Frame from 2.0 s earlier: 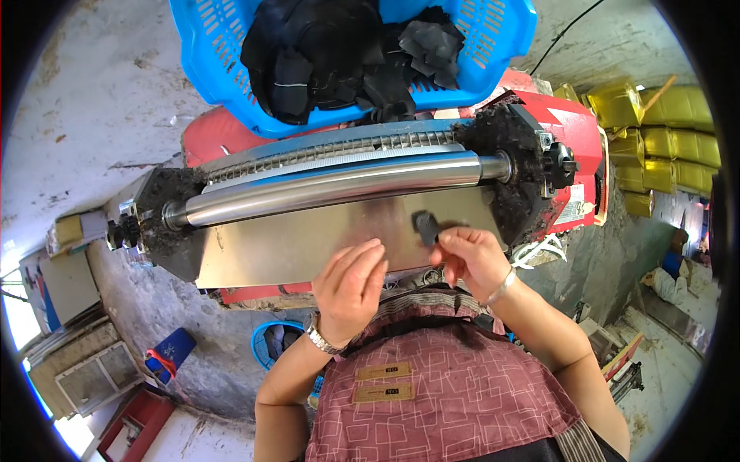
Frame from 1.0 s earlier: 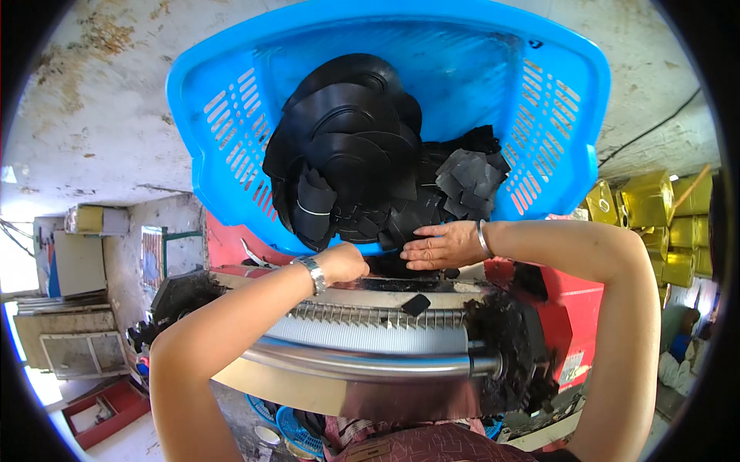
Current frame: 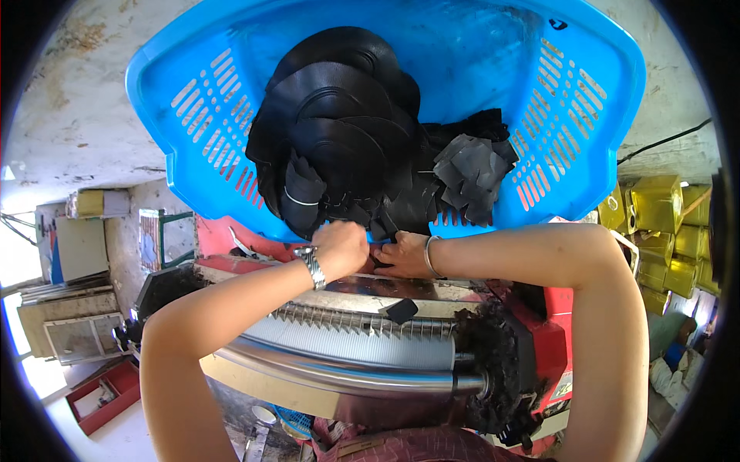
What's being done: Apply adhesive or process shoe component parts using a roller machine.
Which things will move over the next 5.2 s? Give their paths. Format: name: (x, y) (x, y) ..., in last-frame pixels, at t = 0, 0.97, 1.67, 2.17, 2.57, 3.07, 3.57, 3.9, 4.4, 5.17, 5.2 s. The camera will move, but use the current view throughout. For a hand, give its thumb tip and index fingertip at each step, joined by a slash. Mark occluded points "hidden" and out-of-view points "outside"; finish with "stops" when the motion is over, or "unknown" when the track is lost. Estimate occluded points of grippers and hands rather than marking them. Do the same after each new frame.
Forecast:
clear plastic bag: hidden hidden (366, 371) (367, 376) (363, 393) outside (464, 123) stops
handful of small black leather pieces: (379, 248) (410, 244) (377, 398) (378, 368) (370, 383) outside (455, 118) stops
left hand: (364, 253)/(358, 246) (324, 253)/(329, 234) (360, 381)/(366, 371) (327, 376)/(312, 363) (333, 394)/(329, 387) outside/(254, 443) (393, 253)/(385, 237) (411, 307)/(406, 295) (383, 264)/(387, 258) (419, 192)/(419, 175) (443, 167)/(442, 149)
right hand: (402, 271)/(377, 267) (411, 239)/(396, 227) (372, 425)/(370, 416) (400, 380)/(407, 365) (402, 391)/(403, 387) outside (472, 245)/(458, 232) (433, 258)/(423, 253) (452, 268)/(442, 265) (411, 273)/(408, 264) (406, 276)/(406, 270)

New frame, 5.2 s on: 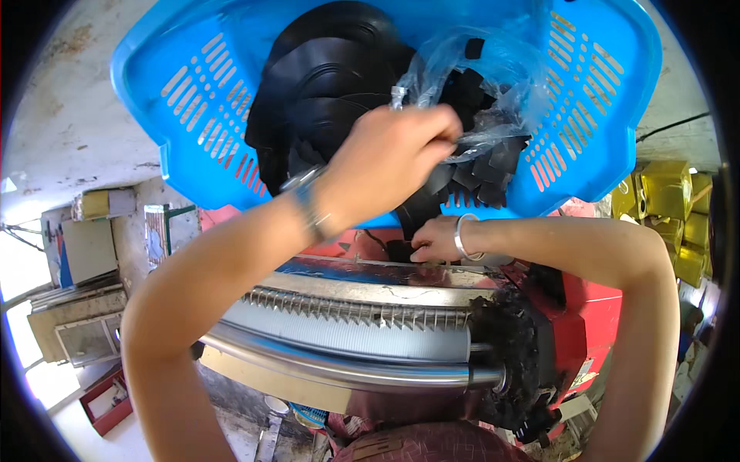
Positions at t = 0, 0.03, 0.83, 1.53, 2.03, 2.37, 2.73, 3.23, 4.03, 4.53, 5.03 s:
left hand: (424, 174)/(424, 156) (449, 147)/(448, 128) (376, 253)/(378, 245) (314, 255)/(311, 250) (419, 254)/(409, 257) (389, 260)/(387, 253) (340, 254)/(337, 247) (338, 256)/(339, 249) (397, 223)/(402, 214) (345, 253)/(346, 247) (285, 238)/(283, 236)
right hand: (418, 260)/(413, 251) (413, 264)/(412, 257) (465, 116)/(446, 96) (397, 255)/(388, 248) (466, 88)/(458, 72) (431, 259)/(409, 253) (430, 264)/(397, 272) (435, 273)/(404, 270) (474, 105)/(458, 88) (451, 258)/(440, 258) (472, 224)/(464, 222)

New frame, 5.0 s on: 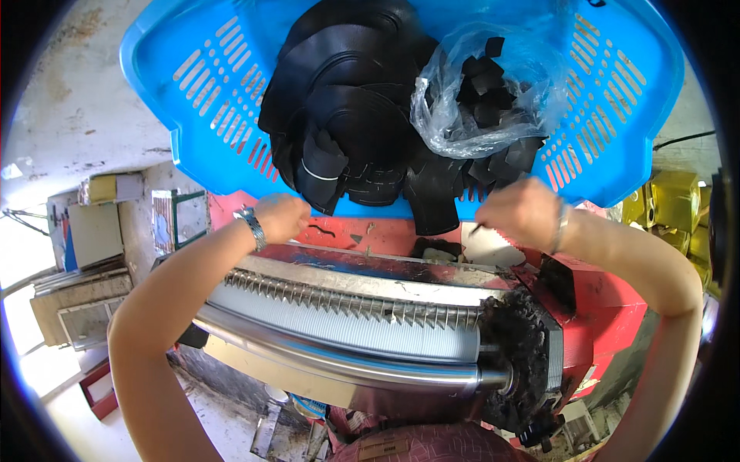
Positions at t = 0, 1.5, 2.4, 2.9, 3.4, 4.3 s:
large blue plastic basket: (405, 90) (405, 90) (405, 90) (405, 90) (405, 90) (381, 37)
clear plastic bag: (488, 90) (488, 90) (488, 90) (488, 90) (488, 90) (513, 64)
handful of small black leather pieces: (484, 90) (484, 90) (484, 90) (484, 90) (484, 90) (505, 53)
left hand: (304, 224)/(302, 222) (408, 169)/(440, 126) (360, 236)/(366, 226) (365, 251)/(347, 255) (295, 164)/(291, 163) (161, 141)/(166, 132)
right hand: (494, 224)/(486, 220) (427, 253)/(402, 251) (445, 261)/(422, 262) (508, 253)/(487, 253) (573, 123)/(550, 93) (670, 97)/(660, 88)

